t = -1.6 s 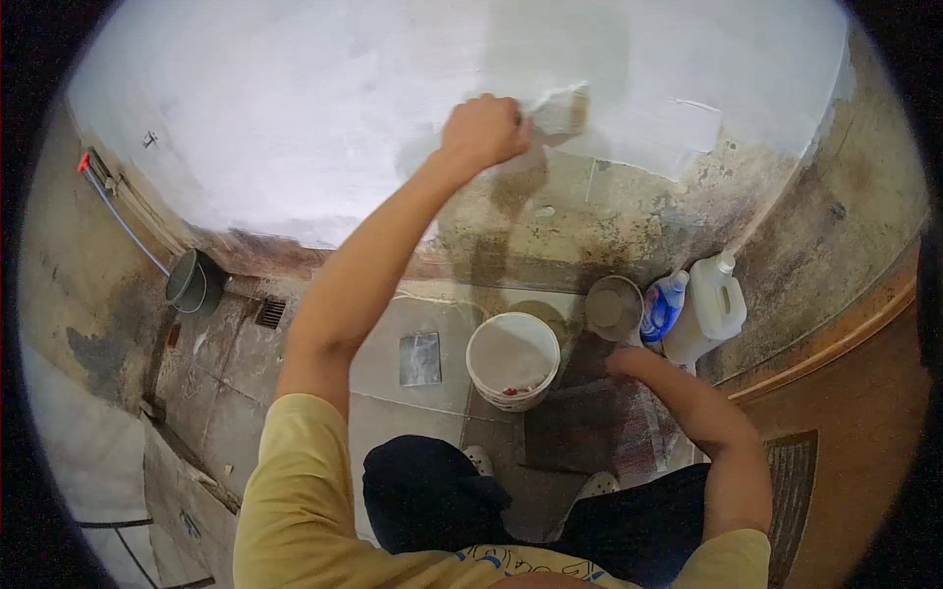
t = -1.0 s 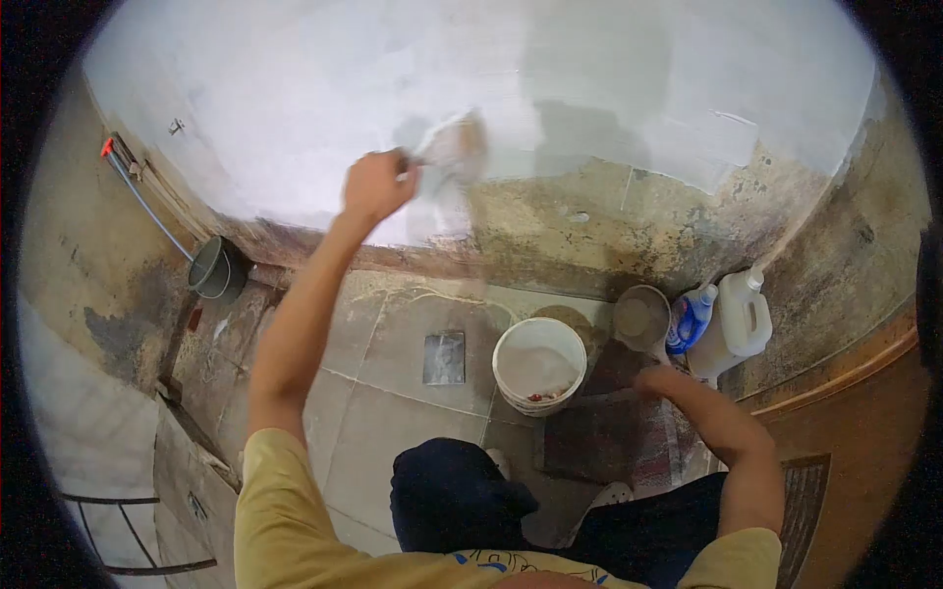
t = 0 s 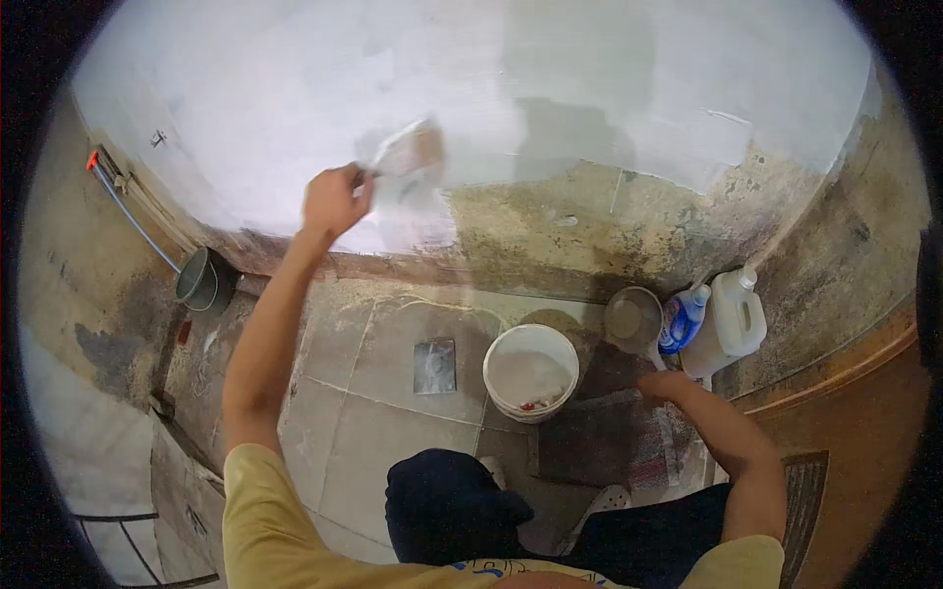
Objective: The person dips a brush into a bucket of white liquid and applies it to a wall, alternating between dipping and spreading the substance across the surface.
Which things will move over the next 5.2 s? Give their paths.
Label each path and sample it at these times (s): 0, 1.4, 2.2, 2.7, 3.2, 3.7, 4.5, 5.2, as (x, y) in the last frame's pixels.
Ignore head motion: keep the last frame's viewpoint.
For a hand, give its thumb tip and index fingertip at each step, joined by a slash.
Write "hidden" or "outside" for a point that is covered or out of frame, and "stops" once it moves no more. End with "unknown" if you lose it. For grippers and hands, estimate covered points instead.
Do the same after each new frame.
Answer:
wide paint brush: (405, 153) (536, 130) (684, 108) (418, 84) (602, 128) (727, 139) (695, 134) (697, 176)
left hand: (374, 171)/(360, 177) (499, 141)/(477, 147) (658, 108)/(630, 101) (380, 98)/(360, 106) (564, 133)/(537, 140) (706, 140)/(681, 135) (669, 137)/(643, 139) (670, 176)/(651, 197)
right hand: (644, 401)/(653, 398) (636, 396)/(639, 392) (660, 404)/(659, 401) (624, 385)/(623, 380) (627, 386)/(625, 380) (613, 387)/(607, 380) (608, 384)/(604, 380) (599, 382)/(595, 378)

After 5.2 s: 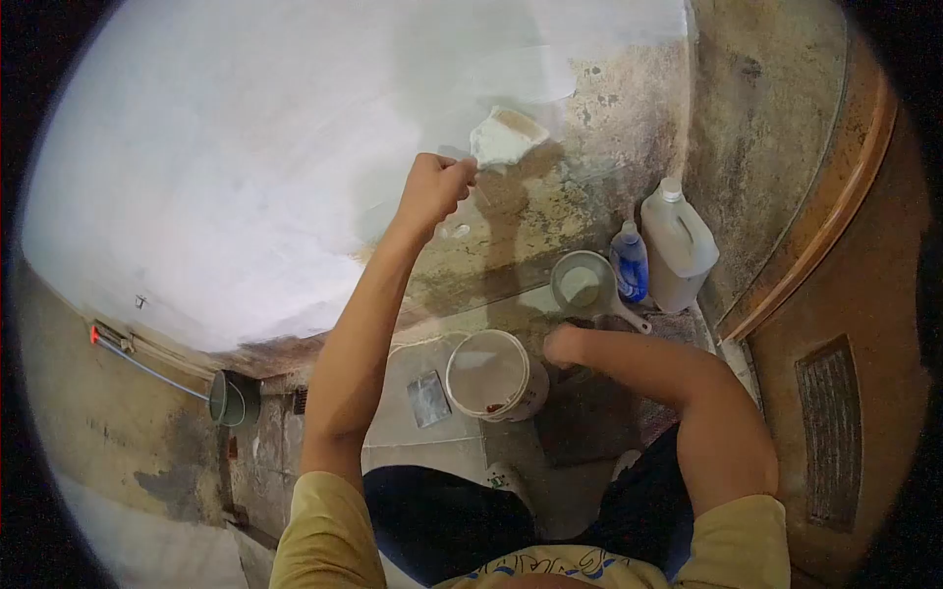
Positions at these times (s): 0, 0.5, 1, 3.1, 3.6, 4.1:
wide paint brush: (502, 138) (485, 170) (469, 394) (401, 181) (561, 74) (302, 202)
left hand: (473, 157)/(468, 186) (461, 204)/(458, 231) (437, 401)/(424, 413) (388, 206)/(379, 220) (542, 89)/(520, 99) (280, 228)/(275, 240)
right hand: (570, 358)/(566, 355) (570, 362)/(567, 359) (600, 372)/(597, 363) unknown

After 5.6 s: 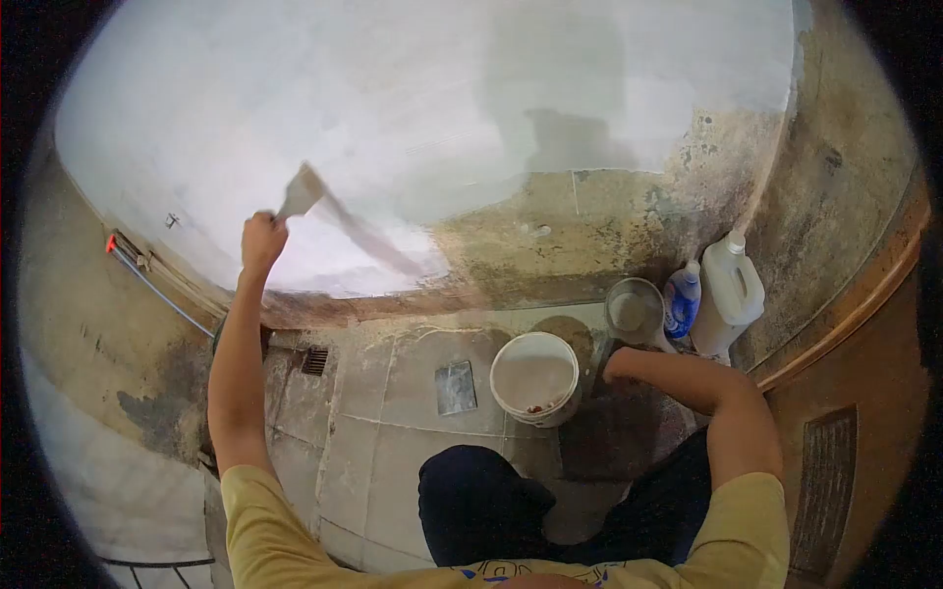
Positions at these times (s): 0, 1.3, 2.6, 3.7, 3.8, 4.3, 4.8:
wide paint brush: (301, 193) (372, 204) (414, 212) (489, 166) (409, 185) (513, 191) (594, 141)
left hand: (281, 213)/(276, 220) (350, 222)/(344, 228) (394, 230)/(386, 238) (462, 184)/(450, 190) (382, 207)/(376, 212) (483, 215)/(474, 222) (566, 152)/(549, 158)
right hand: (615, 380)/(616, 380) (625, 391)/(623, 389) (620, 385)/(615, 382) (620, 395)/(618, 389) (625, 397)/(624, 392) (623, 394)/(619, 391) (619, 387)/(612, 382)

